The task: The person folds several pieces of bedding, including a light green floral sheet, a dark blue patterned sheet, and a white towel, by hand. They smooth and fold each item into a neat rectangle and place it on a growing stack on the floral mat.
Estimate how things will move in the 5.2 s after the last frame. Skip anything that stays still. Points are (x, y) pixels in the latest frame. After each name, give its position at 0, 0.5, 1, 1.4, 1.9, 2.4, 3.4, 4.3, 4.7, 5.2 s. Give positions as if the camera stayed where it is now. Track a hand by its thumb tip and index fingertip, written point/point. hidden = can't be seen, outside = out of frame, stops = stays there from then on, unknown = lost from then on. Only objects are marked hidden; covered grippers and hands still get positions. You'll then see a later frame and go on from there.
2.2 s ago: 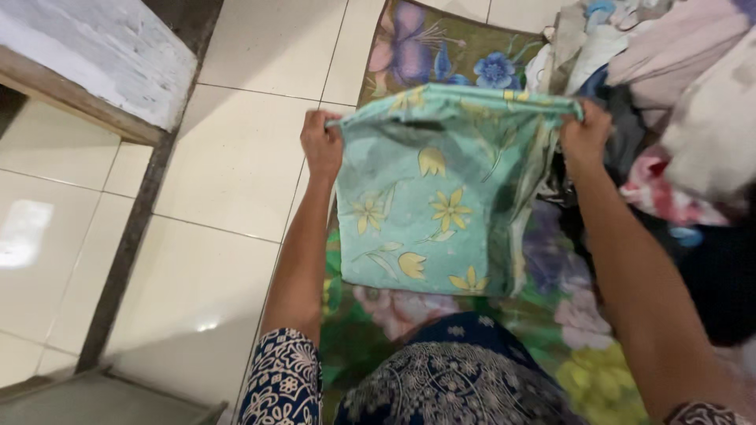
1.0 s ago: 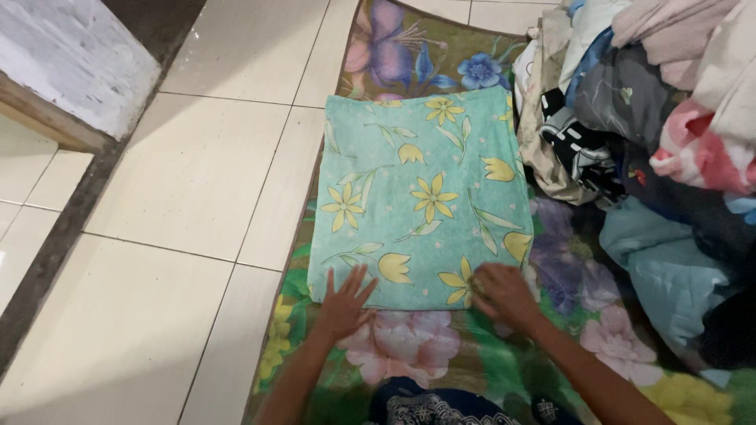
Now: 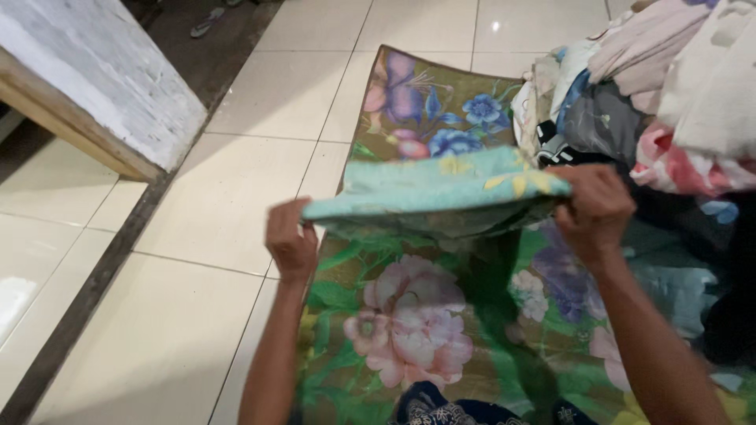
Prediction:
light green floral sheet: (435, 195) (430, 153) (425, 223) (428, 249) (428, 255) (428, 255) (426, 118) stops
dark blue patterned sheet: (732, 309) (732, 309) (732, 309) (732, 309) (732, 309) (732, 309) (732, 309) (732, 309) outside outside
left hand: (303, 214)/(306, 203) (255, 10)/outside (336, 170)/(340, 157) (344, 270)/(348, 258) (364, 254)/(332, 243) (353, 240)/(347, 235) (350, 93)/(375, 91) (497, 56)/(529, 65) outside unknown
right hand: (569, 195)/(557, 174) (613, 17)/outside (512, 155)/(510, 147) (496, 277)/(493, 273) (498, 260)/(516, 248) (492, 256)/(496, 258) (544, 83)/(498, 98) outside outside unknown

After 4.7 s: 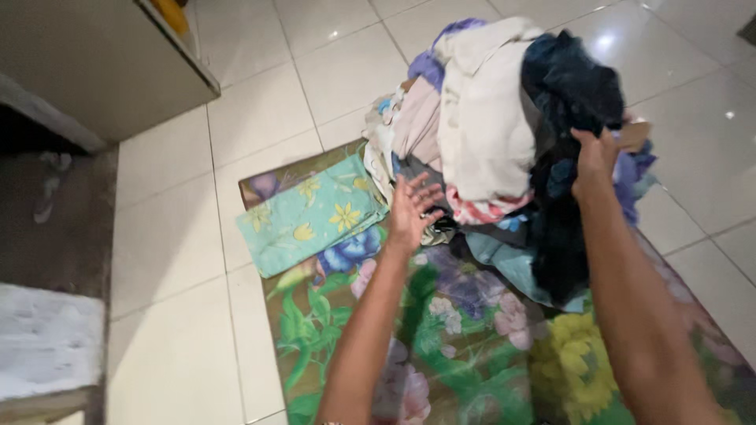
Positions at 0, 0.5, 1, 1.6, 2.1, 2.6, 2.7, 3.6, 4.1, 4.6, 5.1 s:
dark blue patterned sheet: (569, 148) outside hidden hidden hidden hidden hidden hidden hidden (373, 196) hidden
left hand: (401, 180)/(425, 178) outside unknown

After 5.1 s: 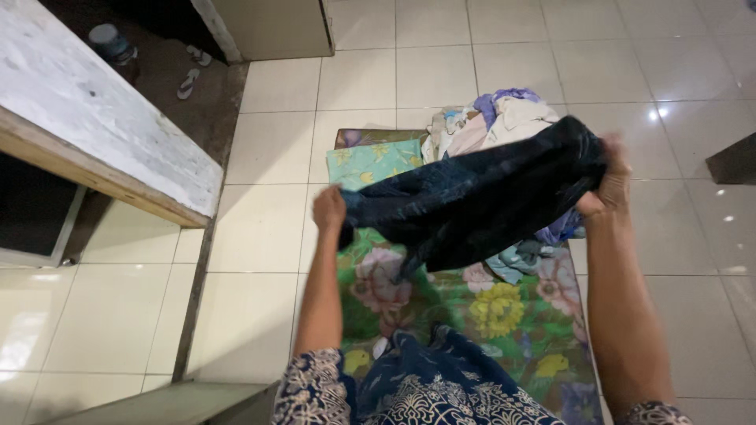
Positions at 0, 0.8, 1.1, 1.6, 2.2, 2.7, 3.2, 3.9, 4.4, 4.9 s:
dark blue patterned sheet: (478, 201) (445, 209) (436, 212) (457, 216) (411, 192) (425, 191) (398, 187) (395, 189) (390, 249) (397, 252)
left hand: (335, 188)/(339, 186) (321, 161)/(312, 154) (327, 142)/(314, 149) (314, 216)/(307, 205) (264, 151)/(264, 145) (275, 166)/(272, 168) (284, 159)/(284, 149) (295, 215)/(300, 214) (315, 283)/(319, 281) (324, 242)/(326, 240)
right hand: (605, 135)/(588, 133) (555, 179)/(561, 165) (577, 176)/(577, 183) (579, 157)/(577, 158) (564, 155)/(565, 147) (536, 162)/(545, 157) (504, 161)/(505, 150) (483, 213)/(483, 209) (471, 279)/(470, 275) (457, 229)/(460, 229)

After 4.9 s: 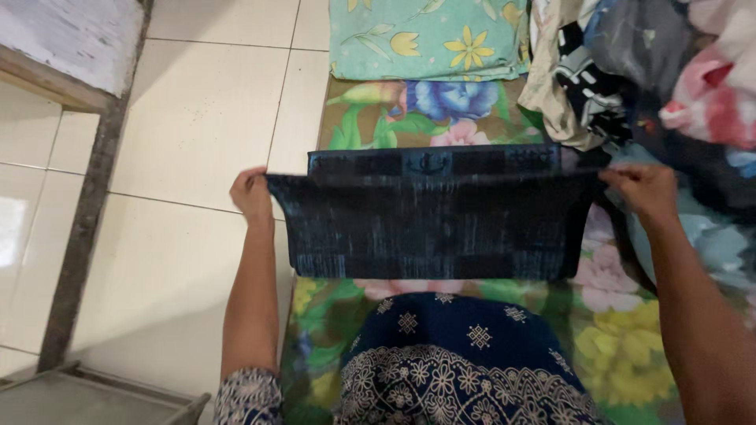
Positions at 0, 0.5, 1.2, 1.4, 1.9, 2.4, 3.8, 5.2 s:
dark blue patterned sheet: (435, 218) (424, 196) (430, 195) (435, 198) (466, 193) (469, 194) (511, 195) outside
left hand: (260, 176)/(265, 171) (320, 199)/(301, 188) (302, 242)/(293, 241) (320, 223)/(311, 214) (444, 279)/(442, 249) (391, 227)/(377, 215) (486, 182)/(470, 175) outside
right hand: (604, 174)/(609, 176) (520, 145)/(536, 122) (416, 302)/(403, 267) (420, 272)/(416, 250) (463, 244)/(467, 230) (438, 285)/(442, 246) (588, 250)/(611, 249) outside

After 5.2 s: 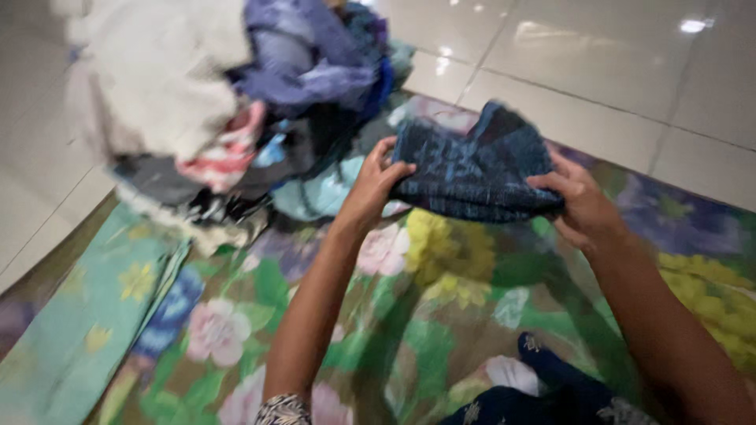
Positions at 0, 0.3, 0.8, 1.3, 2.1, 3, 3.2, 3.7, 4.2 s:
dark blue patterned sheet: (475, 168) (518, 121) (497, 166) (500, 176) (498, 149) stops
white towel: (159, 71) (159, 71) (159, 71) (159, 71) (159, 71) (143, 99) (111, 121) outside hidden
left hand: (409, 169)/(407, 144) (461, 137)/(456, 113) (489, 167)/(484, 137) (483, 206)/(477, 192) (178, 120)/(132, 73) (124, 252)/(137, 225) outside unknown
right hand: (530, 181)/(519, 148) (566, 169)/(576, 141) (513, 183)/(534, 157) (497, 213)/(509, 187) (324, 197)/(309, 196) (97, 120)/(85, 113) (51, 115)/(19, 107) unknown

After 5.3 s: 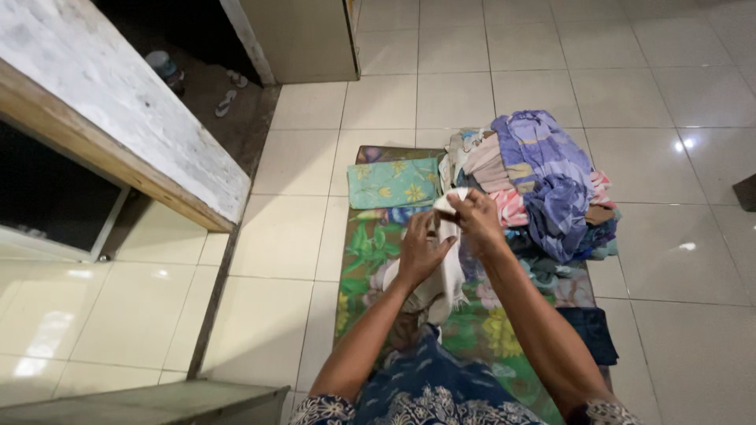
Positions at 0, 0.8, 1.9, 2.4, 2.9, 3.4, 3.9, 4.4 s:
white towel: (435, 266) (442, 242) (417, 239) (425, 259) (431, 257) (425, 262) (437, 265) (432, 248)
left hand: (451, 238)/(436, 215) (442, 216)/(461, 216) (429, 195)/(434, 191) (437, 221)/(440, 169) (445, 182)/(457, 173) (447, 196)/(452, 153) (445, 174)/(453, 164) (422, 165)/(427, 158)
right hand: (450, 194)/(450, 194) (512, 153)/(504, 154) (438, 215)/(435, 206) (456, 190)/(453, 185) (463, 215)/(461, 205) (469, 196)/(467, 198) (467, 203)/(471, 195) (508, 195)/(489, 181)

